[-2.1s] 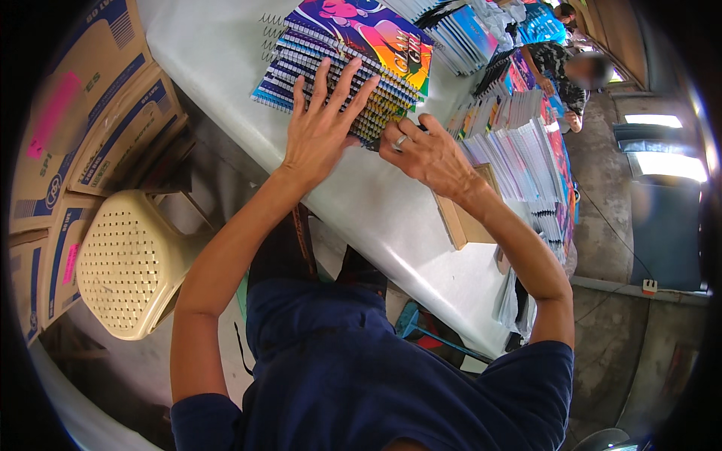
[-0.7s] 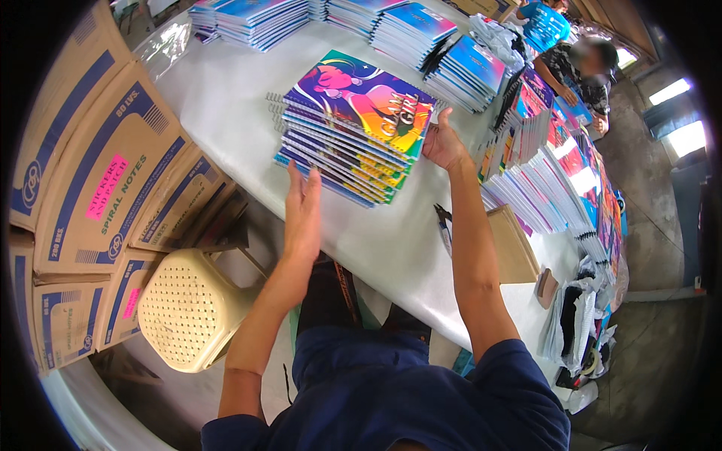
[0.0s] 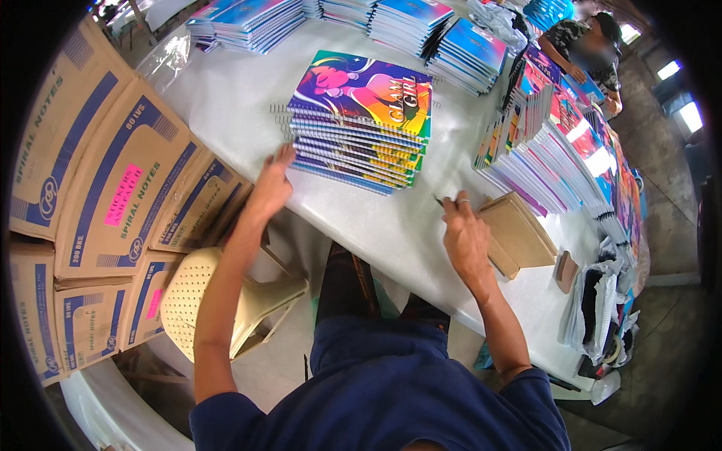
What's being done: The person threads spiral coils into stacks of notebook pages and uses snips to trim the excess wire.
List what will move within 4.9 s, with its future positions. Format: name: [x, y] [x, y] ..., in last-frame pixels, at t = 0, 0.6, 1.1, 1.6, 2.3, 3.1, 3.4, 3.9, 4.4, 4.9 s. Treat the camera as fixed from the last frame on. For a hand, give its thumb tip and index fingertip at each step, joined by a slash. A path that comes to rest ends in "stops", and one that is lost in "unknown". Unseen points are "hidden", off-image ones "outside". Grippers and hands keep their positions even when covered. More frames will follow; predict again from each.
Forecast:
stack of Glam Girl spiral notebooks: [359, 116] [375, 126] stops
blue-handled snips: [444, 207] [454, 226] [381, 216] [377, 214] [385, 214] [388, 226] stops
left hand: [278, 180]/[295, 146] [310, 177]/[284, 145] [332, 172]/[318, 142] [328, 174]/[312, 145] [338, 180]/[320, 157] [329, 186]/[314, 168] [330, 186]/[316, 168] [335, 188]/[322, 170] [325, 187]/[319, 171] [327, 191]/[313, 173]
right hand: [442, 228]/[444, 205] [428, 226]/[417, 218] [379, 179]/[328, 227] [373, 187]/[331, 234] [381, 185]/[338, 230] [381, 198]/[342, 241] [384, 190]/[343, 233] [381, 189]/[346, 233] [380, 198]/[343, 240] [381, 198]/[348, 242]

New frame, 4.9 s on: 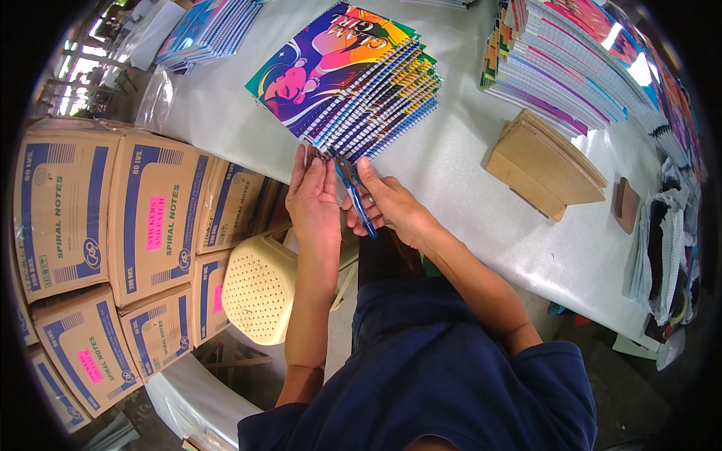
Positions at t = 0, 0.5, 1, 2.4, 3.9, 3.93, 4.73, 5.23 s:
blue-handled snips: [353, 188] [356, 186] [446, 138] [369, 159] [366, 148] [362, 148] [356, 145] [338, 146]
bunch of wire coil offcuts: [312, 156] [313, 155] [318, 158] [298, 170] [301, 173] [301, 173] [287, 165] [277, 159]
left hand: [315, 162]/[303, 146] [315, 162]/[303, 146] [312, 163]/[308, 145] [276, 168]/[285, 144] [281, 169]/[290, 147] [281, 169]/[290, 147] unknown
right hand: [365, 154]/[349, 207] [366, 148]/[350, 203] [431, 172]/[439, 151] [361, 170]/[387, 156] [350, 166]/[374, 154] [352, 163]/[377, 150] [345, 159]/[372, 148] [329, 158]/[355, 137]

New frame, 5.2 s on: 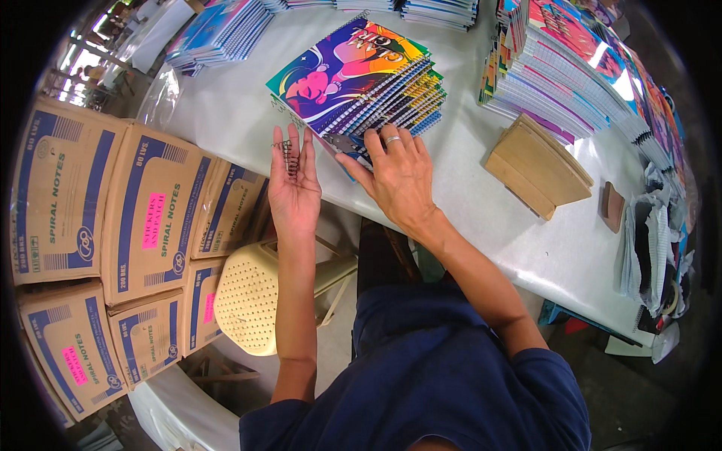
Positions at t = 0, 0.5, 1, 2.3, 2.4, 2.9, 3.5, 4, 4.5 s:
stack of Glam Girl spiral notebooks: [355, 86] [355, 86] [355, 86] [350, 85] [344, 81] [339, 71] [341, 111] [326, 99] [326, 97]
blue-handled snips: [354, 148] [395, 164] [519, 180] [467, 154] [463, 158] [467, 156] [467, 156] [467, 156] [459, 146]
bunch of wire coil offcuts: [290, 159] [273, 176] hidden hidden hidden hidden hidden hidden hidden
left hand: [269, 151]/[278, 129] [251, 172]/[261, 144] [520, 217]/[528, 182] [328, 167]/[284, 140] [305, 158]/[273, 131] [272, 101]/[270, 107] [299, 72]/[311, 81] [283, 56]/[302, 73] [218, 58]/[224, 62]
right hand: [345, 158]/[370, 140] [385, 172]/[410, 166] [553, 188]/[521, 165] [473, 166]/[481, 161] [478, 154]/[480, 142] [425, 26]/[398, 51] [357, 149]/[380, 134] [313, 131]/[313, 105] [443, 148]/[453, 119]

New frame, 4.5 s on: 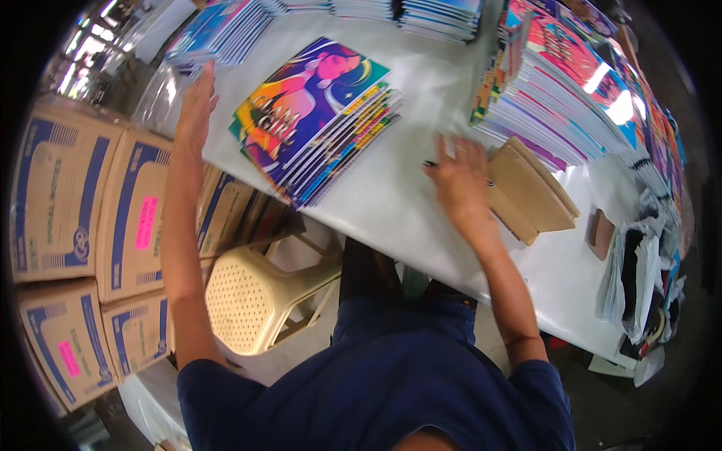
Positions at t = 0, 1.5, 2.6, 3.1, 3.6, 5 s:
blue-handled snips: [442, 169] [312, 192] [315, 192] [318, 195] [316, 198] hidden
bunch of wire coil offcuts: hidden hidden hidden [274, 185] [273, 187] [297, 236]
left hand: [207, 68]/[215, 70] [275, 184]/[260, 165] [274, 185]/[259, 166] [277, 183]/[262, 163] [281, 187]/[263, 169] [270, 213]/[270, 195]
right hand: [427, 168]/[439, 139] [301, 210]/[331, 183] [312, 206]/[338, 182] [317, 210]/[341, 186] [315, 204]/[336, 182] unknown

